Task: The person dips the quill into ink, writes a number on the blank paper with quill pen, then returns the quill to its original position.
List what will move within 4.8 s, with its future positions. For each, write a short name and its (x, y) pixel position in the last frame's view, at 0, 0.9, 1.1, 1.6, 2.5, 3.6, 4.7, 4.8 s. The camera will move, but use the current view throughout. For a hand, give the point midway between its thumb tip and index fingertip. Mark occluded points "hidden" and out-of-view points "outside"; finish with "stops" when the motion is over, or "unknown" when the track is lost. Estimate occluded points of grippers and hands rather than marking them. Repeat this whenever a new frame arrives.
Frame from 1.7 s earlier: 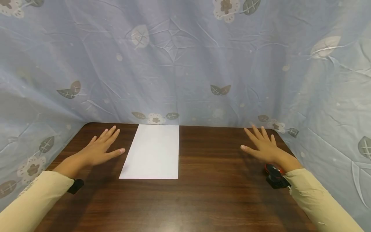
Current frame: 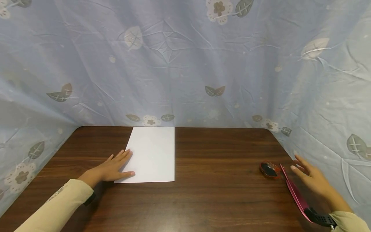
magenta feather quill pen: (294, 191) (294, 191) (294, 191) (294, 190) (292, 189) (289, 190) (306, 173) (309, 170)
right hand: (291, 160) (287, 172) (285, 172) (283, 173) (283, 176) (283, 175) (286, 162) (285, 161)

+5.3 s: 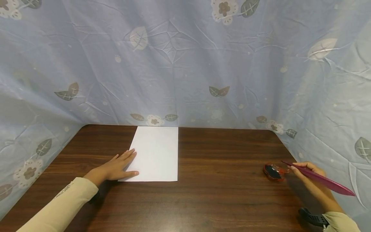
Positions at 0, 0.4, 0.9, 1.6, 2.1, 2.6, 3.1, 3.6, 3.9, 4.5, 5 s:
magenta feather quill pen: (318, 178) (320, 178) (318, 174) (314, 170) (310, 168) (304, 168) (301, 166) stops
right hand: (290, 165) (289, 166) (283, 166) (283, 169) (280, 169) (278, 171) stops

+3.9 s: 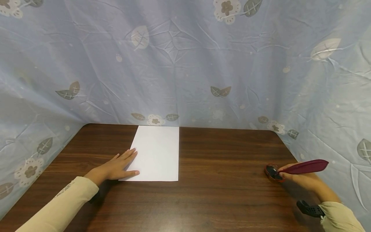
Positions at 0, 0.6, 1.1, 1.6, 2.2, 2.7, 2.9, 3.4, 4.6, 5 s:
magenta feather quill pen: (302, 168) (302, 168) (302, 167) (301, 166) (301, 166) (300, 166) (301, 166) (300, 162) (250, 145) (229, 143)
right hand: (277, 171) (276, 171) (277, 170) (276, 170) (276, 171) (276, 171) (277, 170) (273, 161) (223, 143) (207, 142)

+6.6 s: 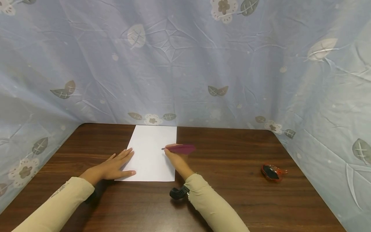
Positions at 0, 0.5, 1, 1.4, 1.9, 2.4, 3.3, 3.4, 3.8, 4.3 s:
magenta feather quill pen: (179, 149) (178, 151) (177, 151) (177, 151) (177, 151) (176, 152) (172, 154) (171, 154) (168, 156) (166, 159)
right hand: (166, 148) (165, 150) (165, 151) (165, 151) (165, 152) (165, 152) (161, 154) (160, 155) (158, 159) (154, 163)

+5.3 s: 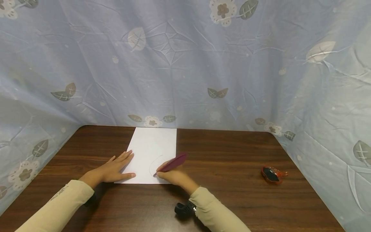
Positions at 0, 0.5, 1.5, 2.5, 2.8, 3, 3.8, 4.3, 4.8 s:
magenta feather quill pen: (171, 166) (175, 165) (182, 161) (183, 158) (182, 158) (179, 157) (171, 160) (167, 163) (166, 163)
right hand: (157, 173) (161, 174) (168, 169) (168, 162) (167, 161) (165, 161) (157, 163) (153, 167) (153, 167)

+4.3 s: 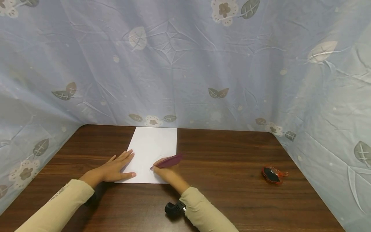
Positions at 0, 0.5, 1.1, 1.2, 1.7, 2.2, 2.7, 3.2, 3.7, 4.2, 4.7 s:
magenta feather quill pen: (168, 162) (167, 163) (174, 158) (176, 158) (184, 158) (192, 157) (208, 155) (227, 155) (254, 157) (284, 161) (301, 169)
right hand: (154, 167) (153, 166) (160, 161) (161, 159) (170, 157) (181, 154) (194, 153) (211, 153) (235, 151) (259, 154) (275, 158)

